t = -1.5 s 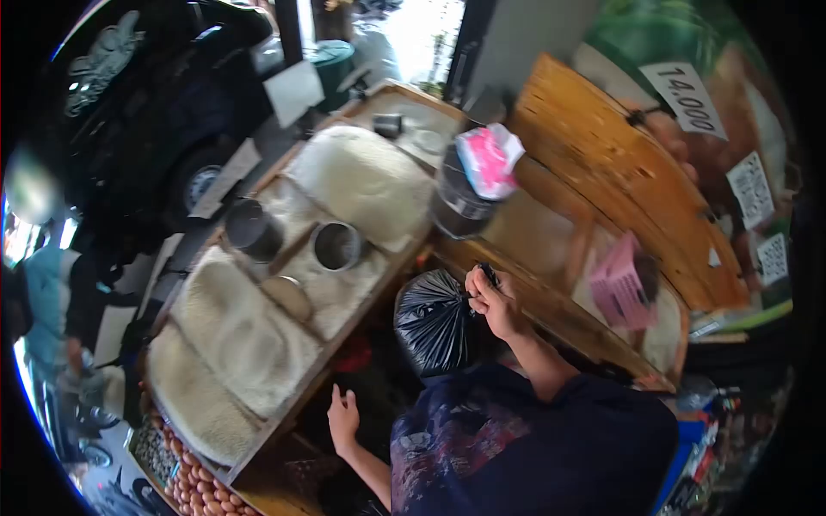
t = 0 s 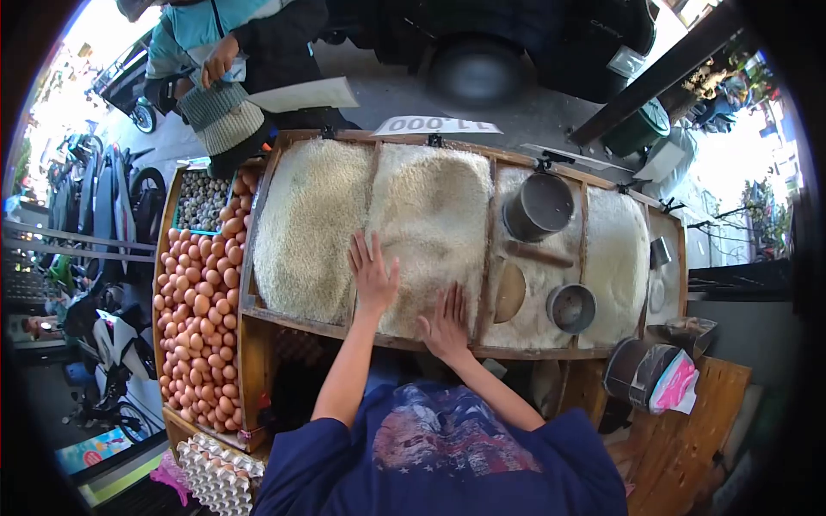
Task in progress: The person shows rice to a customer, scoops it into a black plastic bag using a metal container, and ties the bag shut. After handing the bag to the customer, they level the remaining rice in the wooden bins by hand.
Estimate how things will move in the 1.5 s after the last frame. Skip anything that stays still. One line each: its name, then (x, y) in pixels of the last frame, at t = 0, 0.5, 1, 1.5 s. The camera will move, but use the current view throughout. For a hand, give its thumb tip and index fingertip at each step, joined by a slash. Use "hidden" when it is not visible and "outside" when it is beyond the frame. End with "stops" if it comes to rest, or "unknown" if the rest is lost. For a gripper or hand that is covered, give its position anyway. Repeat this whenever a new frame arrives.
left hand: (399, 257)/(376, 229) (400, 189)/(385, 159) (416, 171)/(415, 152) (423, 254)/(414, 217)
right hand: (423, 318)/(444, 288) (436, 220)/(453, 195) (441, 194)/(444, 184) (441, 223)/(453, 201)

